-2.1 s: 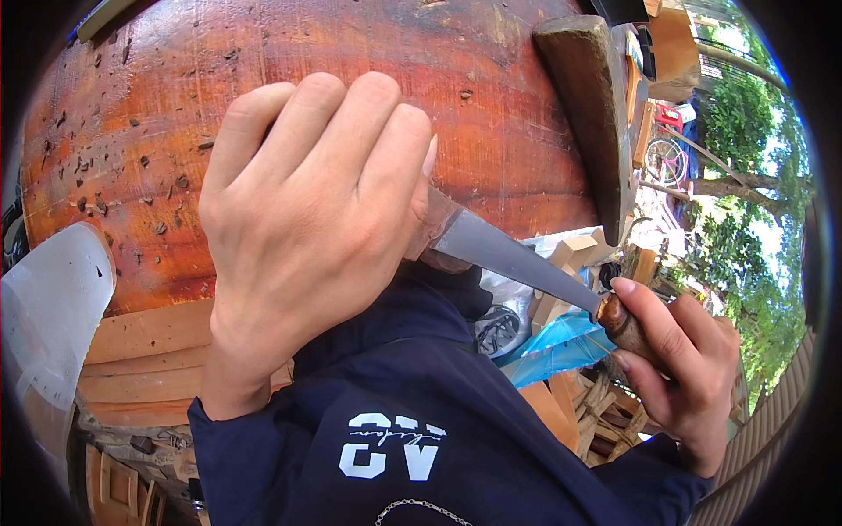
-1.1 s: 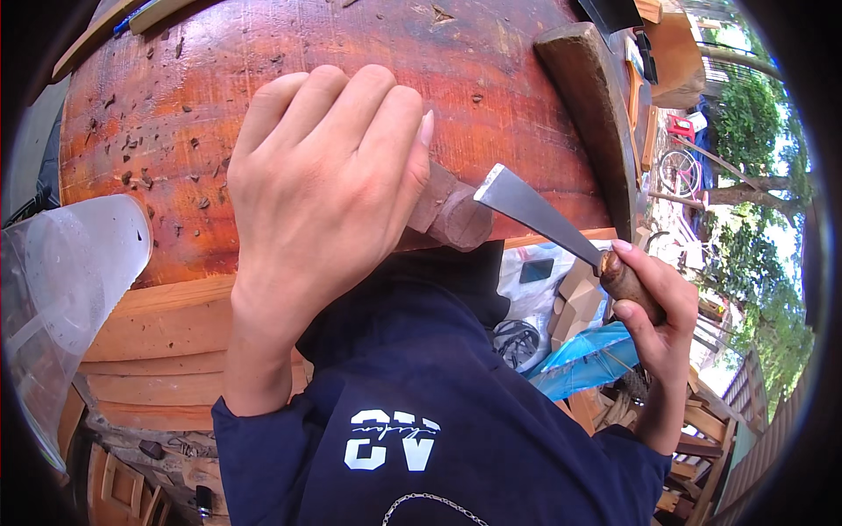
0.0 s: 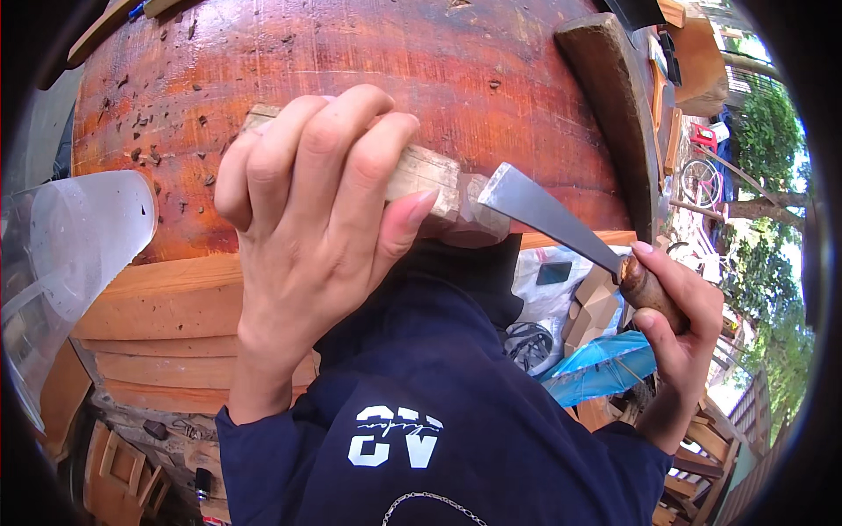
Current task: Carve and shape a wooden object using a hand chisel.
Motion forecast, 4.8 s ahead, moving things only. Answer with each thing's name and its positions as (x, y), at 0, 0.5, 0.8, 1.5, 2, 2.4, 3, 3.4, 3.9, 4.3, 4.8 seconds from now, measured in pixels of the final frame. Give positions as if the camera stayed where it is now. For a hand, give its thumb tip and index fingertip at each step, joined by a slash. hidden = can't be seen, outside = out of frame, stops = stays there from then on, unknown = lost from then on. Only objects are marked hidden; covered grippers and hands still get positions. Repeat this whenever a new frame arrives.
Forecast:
wood-handled flat chisel: (592, 249) (569, 278) (566, 281) (578, 255) (577, 272) (585, 310) (566, 254) (594, 257) (597, 268) (578, 285) (606, 247)
wooden block with rounded carved end: (414, 178) (441, 198) (450, 195) (425, 196) (440, 202) (480, 203) (430, 205) (433, 211) (462, 244) (461, 242) (439, 190)
left hand: (432, 181)/(399, 125) (413, 111)/(392, 116) (418, 97)/(394, 103) (422, 99)/(390, 120) (426, 109)/(407, 108) (427, 126)/(409, 125) (416, 111)/(392, 124) (421, 116)/(398, 116) (435, 127)/(413, 124) (434, 135)/(414, 127) (432, 138)/(408, 131)
right hand: (632, 320)/(648, 241) (613, 354)/(631, 288) (617, 348)/(626, 288) (633, 320)/(645, 252) (648, 353)/(655, 260) (639, 377)/(651, 285) (605, 312)/(617, 243) (658, 329)/(662, 231) (663, 347)/(669, 243) (616, 334)/(614, 265) (653, 321)/(663, 239)

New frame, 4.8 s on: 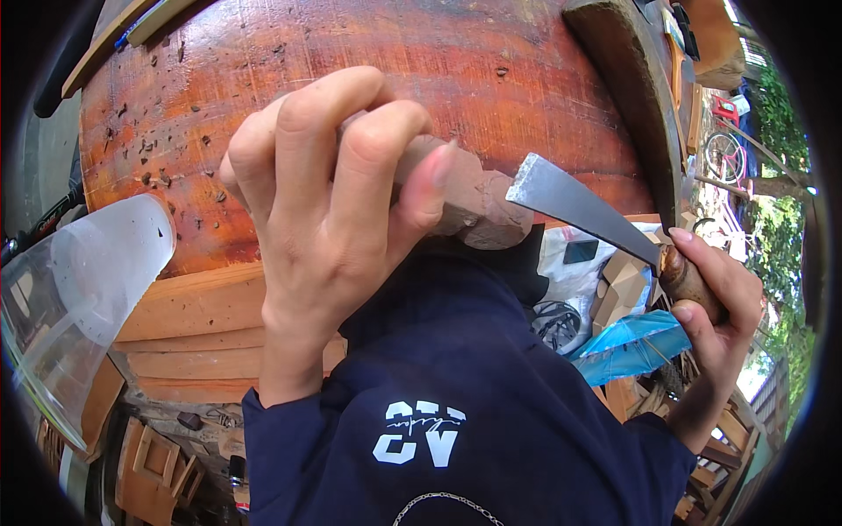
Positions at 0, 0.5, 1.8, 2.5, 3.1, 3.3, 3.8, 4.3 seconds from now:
wood-handled flat chisel: (628, 238) (599, 284) (601, 273) (595, 274) (606, 282) (600, 285) (603, 293) (574, 258)
wooden block with rounded carved end: (447, 191) (459, 202) (447, 205) (451, 196) (450, 202) (458, 199) (477, 204) (455, 203)
left hand: (437, 136)/(411, 131) (417, 141)/(401, 141) (415, 150)/(398, 153) (414, 146)/(396, 148) (412, 141)/(398, 143) (418, 139)/(405, 128) (432, 149)/(413, 136) (424, 145)/(403, 143)
right hand: (673, 318)/(686, 231) (647, 365)/(673, 286) (667, 337)/(666, 270) (641, 320)/(648, 254) (653, 349)/(669, 280) (651, 370)/(664, 295) (656, 370)/(666, 296) (608, 310)/(620, 246)

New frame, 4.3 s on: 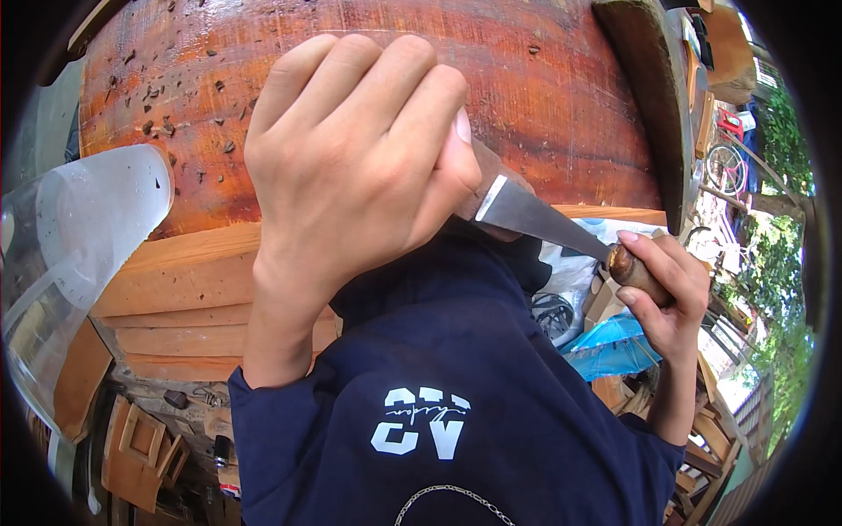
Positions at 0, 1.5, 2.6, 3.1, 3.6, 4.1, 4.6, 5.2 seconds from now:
wood-handled flat chisel: (585, 243) (594, 244) (557, 223) (593, 187) (687, 174) (706, 223) (662, 190) (636, 185)
wooden block with rounded carved end: (484, 171) (460, 211) (482, 152) (478, 143) (488, 85) (500, 85) (518, 93) (517, 98)
left hand: (458, 108)/(433, 106) (495, 72)/(445, 124) (494, 113)/(457, 87) (467, 78)/(442, 66) outside outside/(464, 8) (512, 0)/(473, 2) outside
right hand: (615, 298)/(632, 234) (616, 303)/(617, 246) (586, 265)/(566, 224) (597, 259)/(593, 196) (749, 278)/(761, 221) (805, 328)/(804, 295) (776, 306)/(764, 290) (747, 247)/(732, 237)

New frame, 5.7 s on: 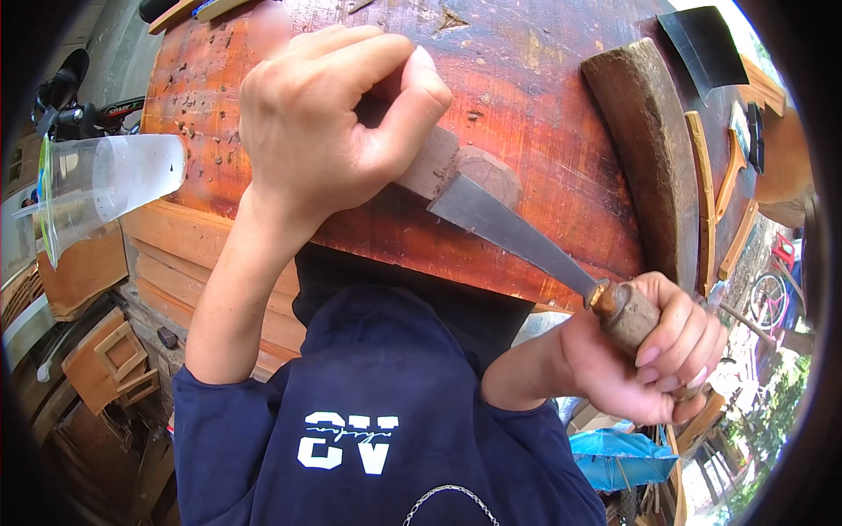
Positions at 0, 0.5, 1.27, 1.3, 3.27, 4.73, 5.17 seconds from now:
wood-handled flat chisel: (579, 280) (605, 309) (588, 319) (583, 325) (612, 336) (623, 307) (585, 323)
wooden block with rounded carved end: (429, 160) (434, 166) (438, 166) (437, 166) (469, 181) (466, 178) (456, 176)
left hand: (430, 63)/(405, 77) (423, 60)/(403, 61) (422, 63)/(402, 63) (420, 63)/(400, 63) (428, 82)/(413, 86) stops
right hand: (716, 389)/(698, 381) (717, 452)/(705, 431) (685, 476)/(685, 448) (678, 473)/(673, 451) unknown

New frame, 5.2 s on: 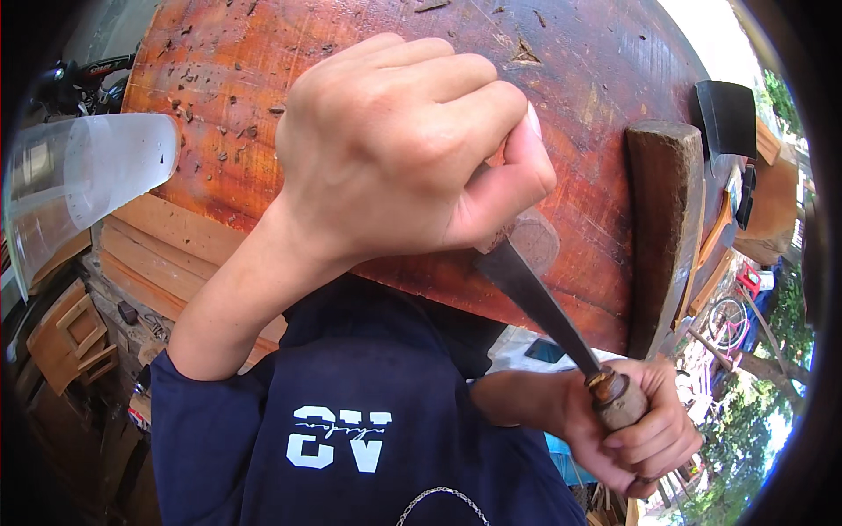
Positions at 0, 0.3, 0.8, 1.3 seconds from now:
wood-handled flat chisel: (581, 355) (594, 322) (596, 342) (613, 332)
wooden block with rounded carved end: (513, 230) (506, 227) (491, 225) (494, 227)
right hand: (658, 491)/(645, 466) (707, 417)/(685, 408) (699, 494)/(687, 469) (720, 377)/(695, 376)

